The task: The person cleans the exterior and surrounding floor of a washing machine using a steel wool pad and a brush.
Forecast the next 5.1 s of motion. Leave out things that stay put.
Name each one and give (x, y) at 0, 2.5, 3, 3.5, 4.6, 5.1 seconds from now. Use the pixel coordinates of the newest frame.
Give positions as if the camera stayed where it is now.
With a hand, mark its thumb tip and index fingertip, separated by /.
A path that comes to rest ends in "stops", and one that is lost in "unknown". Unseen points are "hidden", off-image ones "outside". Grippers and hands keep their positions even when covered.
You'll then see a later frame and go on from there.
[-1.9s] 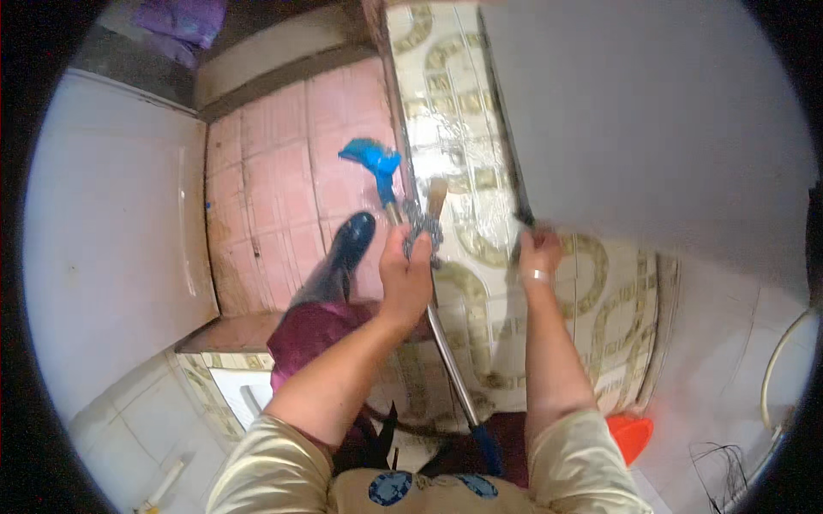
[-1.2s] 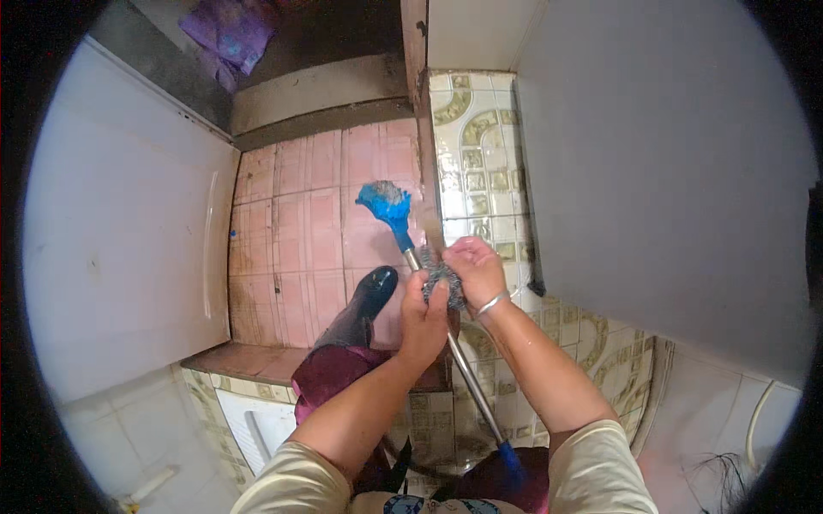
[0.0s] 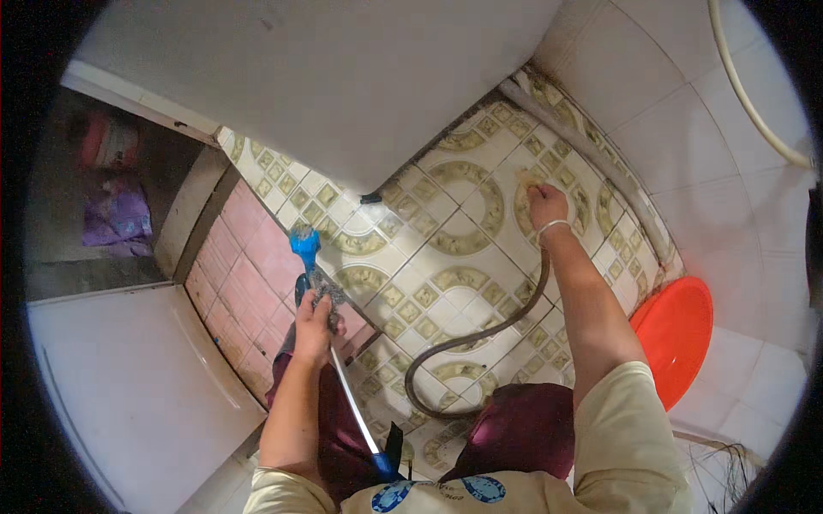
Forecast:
long-handled blue scrub brush: (332, 351) (414, 266) stops
steel wool pad: (327, 298) (451, 267) stops
left hand: (328, 300)/(330, 295) (388, 250)/(381, 247) (328, 220)/(338, 219) (362, 217)/(371, 217) (370, 200)/(380, 195) (368, 203)/(373, 199)

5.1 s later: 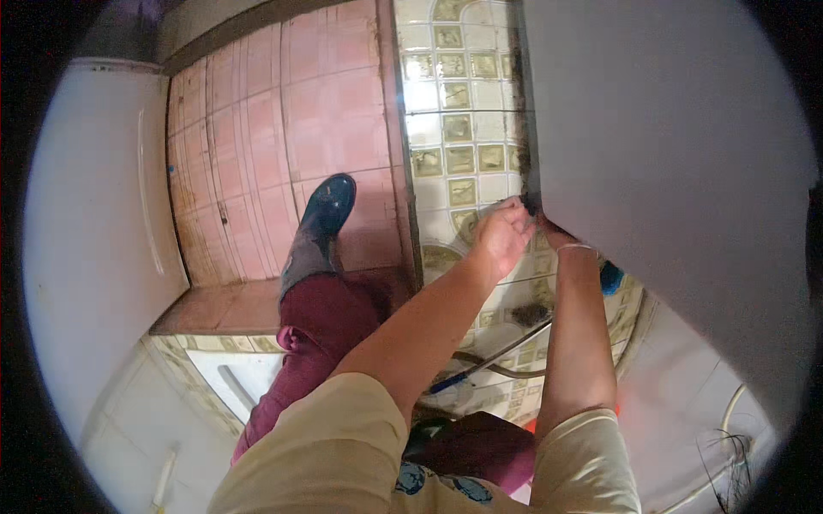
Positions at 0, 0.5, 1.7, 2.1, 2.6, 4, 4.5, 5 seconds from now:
left hand: (518, 204)/(518, 197) (527, 229)/(524, 220) (532, 216)/(526, 204) (544, 223)/(534, 208) (542, 229)/(538, 217) (536, 220)/(534, 218) (521, 215)/(524, 215) (524, 230)/(517, 199)

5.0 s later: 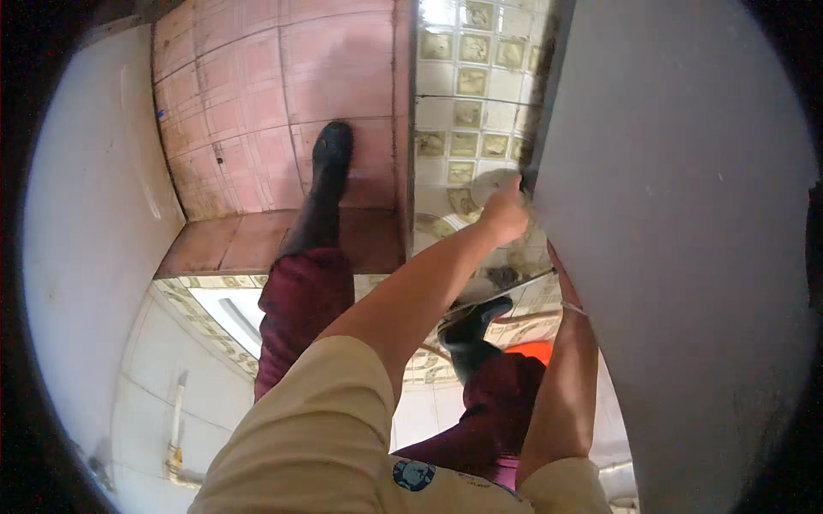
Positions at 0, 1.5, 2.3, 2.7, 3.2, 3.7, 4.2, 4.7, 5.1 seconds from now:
steel wool pad: (503, 276) (503, 276) (503, 276) (503, 276) (467, 209) hidden hidden hidden outside
left hand: (515, 214)/(516, 179) (497, 279)/(504, 253) (502, 282)/(513, 248) (484, 298)/(485, 274) (457, 314)/(452, 305) (463, 300)/(466, 288) (389, 253)/(394, 234) (216, 178)/(232, 159) (301, 53)/(313, 58)
right hand: (613, 246)/(590, 219) (585, 284)/(611, 262) (622, 332)/(651, 333) (571, 291)/(592, 275) (465, 199)/(475, 184) unknown

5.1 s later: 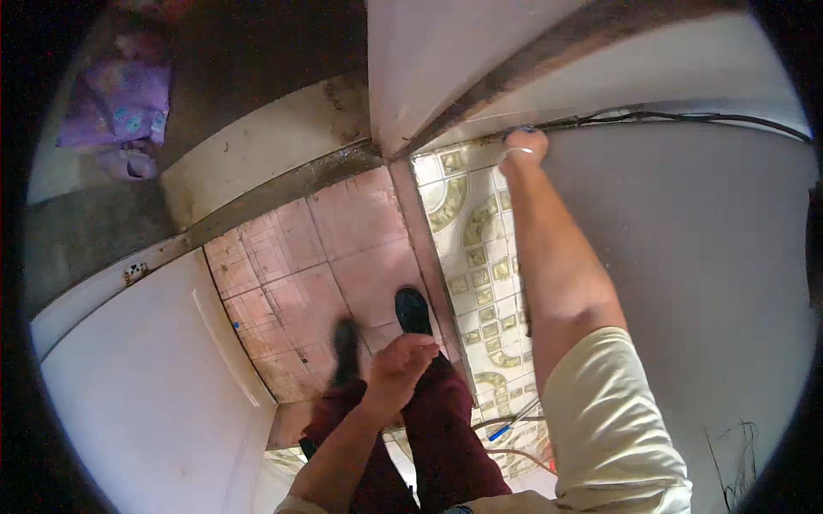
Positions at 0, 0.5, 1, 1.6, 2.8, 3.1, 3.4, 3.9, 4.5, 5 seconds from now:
steel wool pad: (525, 131) (515, 118) (511, 149) (478, 142) (431, 153) (516, 135) (519, 142) (502, 134) (597, 119) (592, 95)
left hand: (427, 352)/(426, 345) (321, 198)/(315, 158) (377, 13)/outside (446, 36)/outside (462, 46)/outside (454, 43)/outside (446, 52)/outside (451, 69)/outside (449, 76)/outside (452, 86)/outside
right hand: (501, 130)/(496, 123) (510, 129)/(534, 108) (472, 129)/(506, 119) (433, 120)/(491, 110) (432, 148)/(444, 141) (497, 133)/(501, 133) (502, 132)/(511, 125) (497, 127)/(496, 126) (541, 110)/(573, 103) (543, 92)/(602, 68)

